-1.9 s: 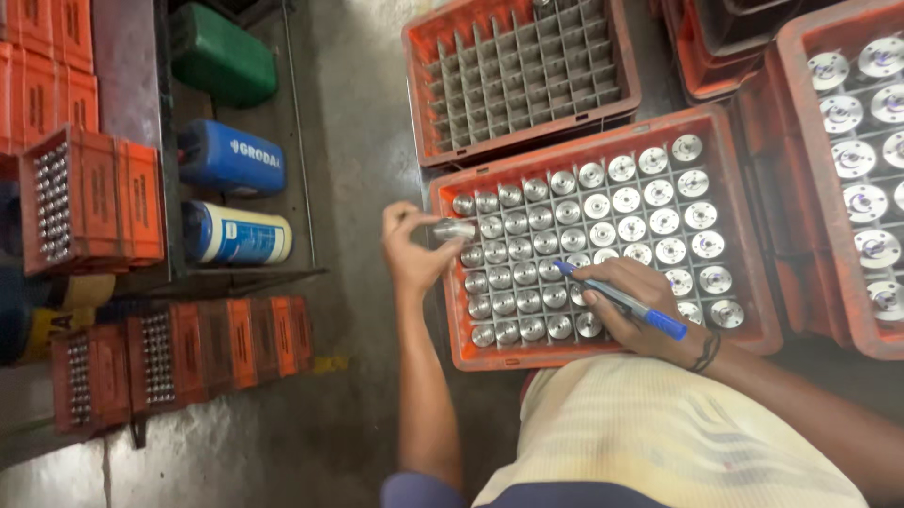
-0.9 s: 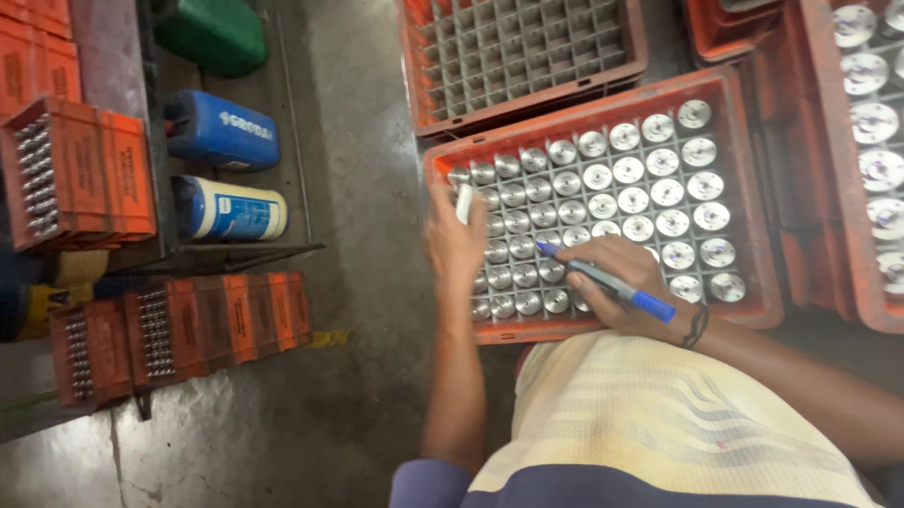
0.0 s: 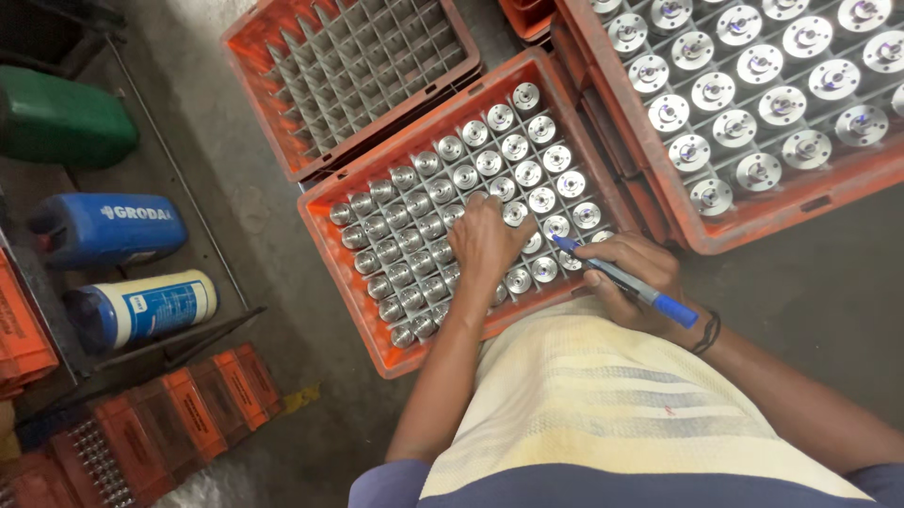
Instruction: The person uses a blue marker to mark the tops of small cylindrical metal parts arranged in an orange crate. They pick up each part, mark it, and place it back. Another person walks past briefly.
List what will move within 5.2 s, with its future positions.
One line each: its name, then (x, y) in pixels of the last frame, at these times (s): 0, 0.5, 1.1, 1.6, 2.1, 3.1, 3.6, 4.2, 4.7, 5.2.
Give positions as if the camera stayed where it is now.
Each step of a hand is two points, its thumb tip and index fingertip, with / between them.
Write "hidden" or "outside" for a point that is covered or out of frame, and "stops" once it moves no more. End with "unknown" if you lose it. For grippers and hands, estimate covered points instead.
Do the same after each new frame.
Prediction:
blue marker: (627, 282) (613, 274) (619, 285) (630, 276) (635, 277) (633, 288) (645, 291) (628, 282) (648, 289) (633, 282)
flanged steel cylinder: (571, 183) (571, 183) (571, 183) (571, 183) (571, 183) (571, 183) (572, 183) (542, 213) (561, 194) (572, 185)
left hand: (531, 224)/(500, 219) (511, 187)/(550, 191) (516, 204)/(510, 204) (529, 220)/(511, 211) (552, 211)/(521, 192) (546, 203)/(525, 192) (584, 196)/(550, 174) (530, 180)/(553, 177) (579, 211)/(554, 171) (524, 199)/(486, 187)
right hand: (589, 271)/(586, 251) (573, 270)/(569, 253) (577, 273)/(572, 254) (595, 260)/(589, 239) (597, 263)/(592, 244) (591, 277)/(590, 255) (607, 274)/(605, 255) (586, 270)/(581, 251) (607, 271)/(606, 250) (597, 268)/(592, 248)

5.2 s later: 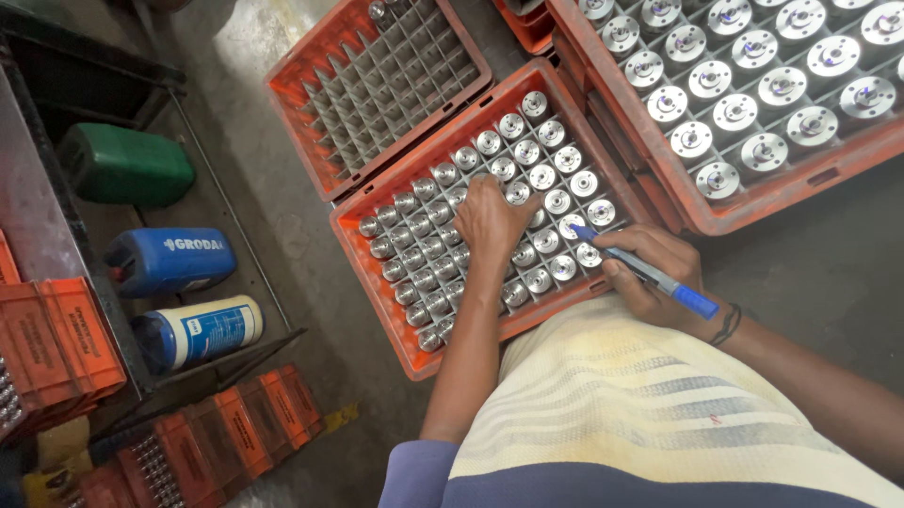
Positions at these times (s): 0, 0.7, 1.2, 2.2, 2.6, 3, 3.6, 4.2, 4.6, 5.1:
blue marker: (646, 271) (611, 281) (607, 288) (608, 280) (613, 273) (633, 262) (646, 259) (624, 268) (641, 262) (635, 256)
flanged steel cylinder: (517, 193) (542, 213) (533, 219) hidden hidden hidden hidden hidden hidden hidden
flanged steel cylinder: (541, 176) (541, 176) (541, 176) (533, 186) (546, 208) (530, 181) hidden hidden hidden hidden
flanged steel cylinder: (568, 159) (568, 159) (568, 159) (568, 159) (568, 159) (568, 159) (539, 154) (555, 198) (551, 166) (568, 158)
left hand: (540, 203)/(503, 194) (526, 185)/(553, 187) (516, 191)/(543, 186) (516, 158)/(540, 156) (548, 182)/(551, 174) (543, 180)/(523, 172) (557, 165)/(541, 145) (554, 175)/(553, 171) (561, 168)/(543, 160) (566, 142)/(528, 134)
right hand: (608, 259)/(602, 240) (573, 273)/(567, 257) (578, 273)/(570, 256) (578, 262)/(571, 247) (580, 267)/(574, 249) (593, 252)/(590, 235) (604, 246)/(598, 227) (588, 261)/(580, 245) (602, 252)/(598, 232) (597, 244)/(591, 225)

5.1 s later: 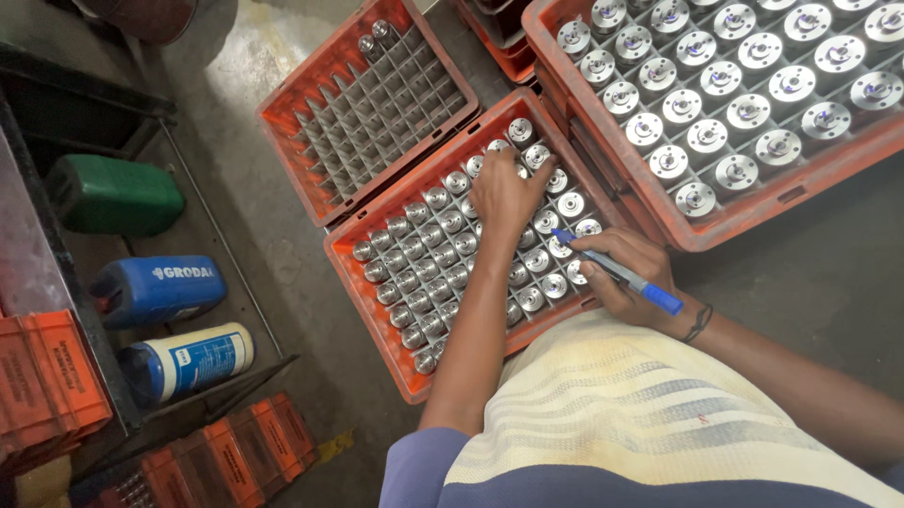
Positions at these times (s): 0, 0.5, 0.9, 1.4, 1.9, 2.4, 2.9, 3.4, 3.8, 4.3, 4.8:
blue marker: (621, 272) (603, 283) (613, 263) (616, 268) (615, 262) (592, 261) (592, 269) (609, 258) (597, 272) (585, 279) (601, 261)
flanged steel cylinder: (537, 157) (503, 173) (537, 211) (528, 165) (538, 158) stops
flanged steel cylinder: (520, 130) (520, 130) (520, 130) (520, 130) (519, 129) (523, 200) (526, 198) (520, 131) stops
flanged steel cylinder: (497, 148) (497, 148) (497, 148) (497, 148) (497, 148) (497, 148) (497, 148) (500, 151) (476, 173) (527, 216) (497, 157)
left hand: (552, 165)/(515, 159) (476, 145)/(513, 137) (526, 183)/(540, 182) (550, 176)/(521, 148) (531, 135)/(506, 122) (503, 178)/(528, 178) (516, 179)/(526, 178) (517, 153)/(488, 150) (457, 164)/(480, 150) (529, 193)/(525, 188) (523, 178)/(482, 141)
right hand: (585, 262)/(578, 244) (571, 269)/(565, 252) (573, 264)/(566, 247) (581, 257)/(576, 237) (578, 256)/(572, 238) (559, 256)/(550, 237) (563, 259)/(555, 243) (572, 250)/(565, 233) (564, 261)/(558, 243) (558, 270)/(550, 254) (568, 252)/(562, 234)

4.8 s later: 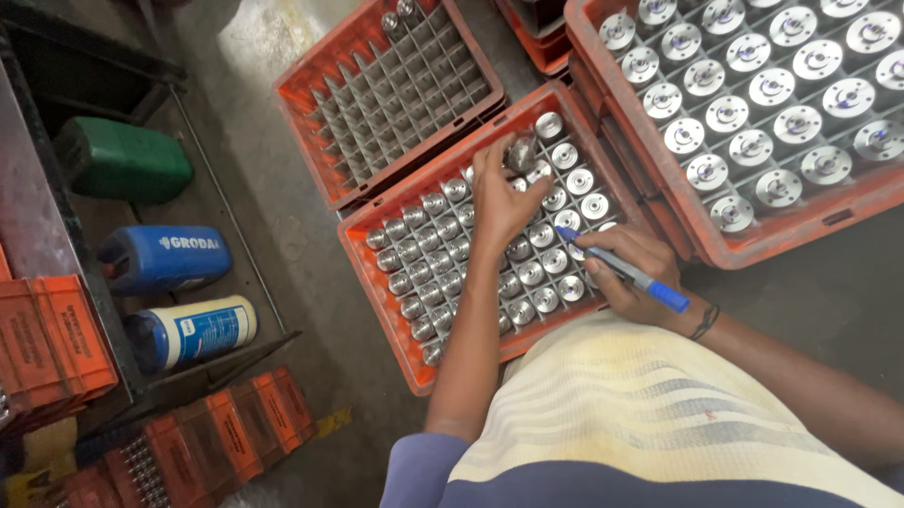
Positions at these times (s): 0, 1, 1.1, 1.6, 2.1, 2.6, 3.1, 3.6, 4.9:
blue marker: (624, 270) (626, 266) (627, 268) (602, 276) (599, 288) (615, 271) (622, 275) (608, 278) (619, 263)
flanged steel cylinder: (500, 161) (500, 159) (498, 159) (534, 213) (529, 217) (500, 164) stops
flanged steel cylinder: (517, 186) (517, 186) (517, 186) (517, 186) (517, 186) (517, 186) (490, 185) (535, 222) (514, 187)
flanged steel cylinder: (540, 171) (540, 171) (540, 171) (540, 171) (540, 171) (540, 171) (540, 171) (540, 171) (545, 207)
left hand: (547, 176)/(507, 135) (519, 167)/(490, 163) (514, 165)/(487, 158) (519, 185)/(546, 186) (524, 192)/(533, 187) (503, 181)/(480, 161) (492, 191)/(492, 167) (529, 192)/(536, 184) (534, 178)/(558, 177)
right hand: (590, 257)/(585, 239) (590, 257)/(585, 241) (592, 258)/(587, 242) (567, 274)/(557, 255) (569, 277)/(562, 260) (579, 264)/(575, 245) (582, 266)/(575, 250) (573, 280)/(567, 261) (581, 263)/(576, 245)

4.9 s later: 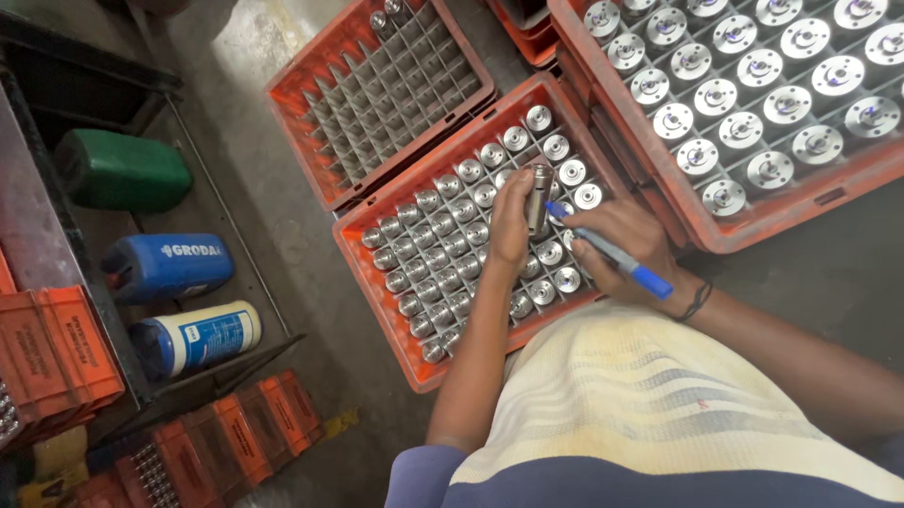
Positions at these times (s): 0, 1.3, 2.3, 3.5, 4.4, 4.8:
blue marker: (612, 251) (654, 277) (644, 296) (690, 303) (631, 326) (650, 325)
flanged steel cylinder: (538, 199) (530, 165) stops
left hand: (525, 170)/(550, 168) (543, 215)/(528, 219) (535, 209)/(560, 209) (566, 267)/(547, 242) (551, 211)/(581, 216) (569, 223)/(574, 221)
right hand: (575, 253)/(568, 235) (615, 263)/(608, 244) (599, 296)/(591, 280) (641, 284)/(641, 265) (605, 305)/(600, 291) (616, 307)/(612, 290)

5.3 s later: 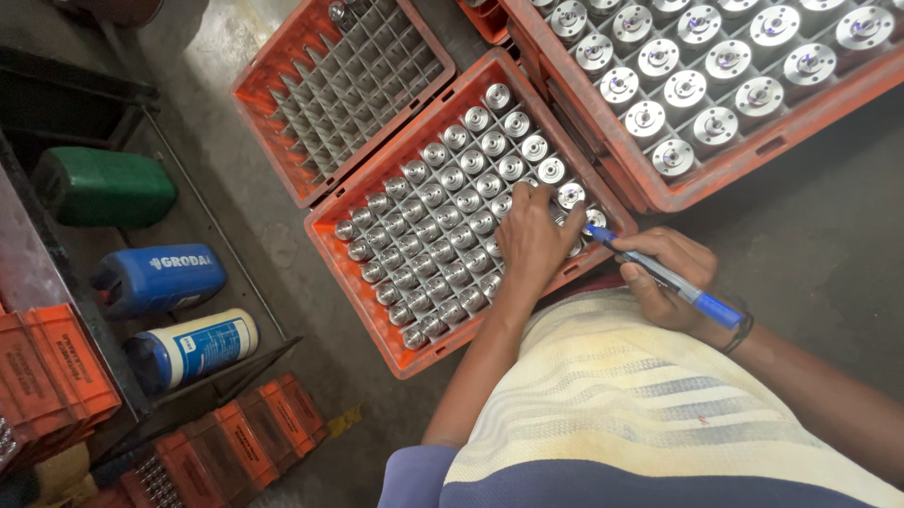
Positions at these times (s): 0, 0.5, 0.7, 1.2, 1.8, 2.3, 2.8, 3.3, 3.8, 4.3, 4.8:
blue marker: (664, 277) (674, 273) (672, 272) (616, 295) (659, 278) (653, 273) (626, 269) (622, 293) (688, 274) (685, 286) (646, 274)
flanged steel cylinder: (571, 195) (571, 195) (571, 194) (552, 211) (561, 198) (570, 196) stops
flanged steel cylinder: (564, 239) (564, 239) (564, 239) (564, 239) (564, 239) (561, 232) (546, 216) (550, 220) (561, 229) (562, 235) (563, 242)
flanged steel cylinder: (593, 220) (593, 220) (593, 220) (593, 220) (593, 220) (593, 220) (593, 220) (593, 220) (593, 220) (565, 221) (547, 215)
left hand: (586, 215)/(551, 195) (563, 222)/(555, 183) (579, 209)/(568, 177) (525, 180)/(565, 183) (571, 206)/(558, 185) (579, 244)/(542, 244) (531, 182)/(552, 182) (543, 190)/(550, 184) (578, 238)/(563, 232) (571, 236)/(567, 200) (524, 186)/(554, 190)
right hand: (623, 262)/(621, 243) (631, 254)/(627, 237) (628, 256)/(626, 237) (581, 278)/(578, 261) (614, 267)/(613, 247) (614, 256)/(612, 237) (586, 268)/(578, 250) (590, 279)/(585, 262) (645, 256)/(642, 236) (636, 266)/(632, 246) (596, 270)/(591, 251)

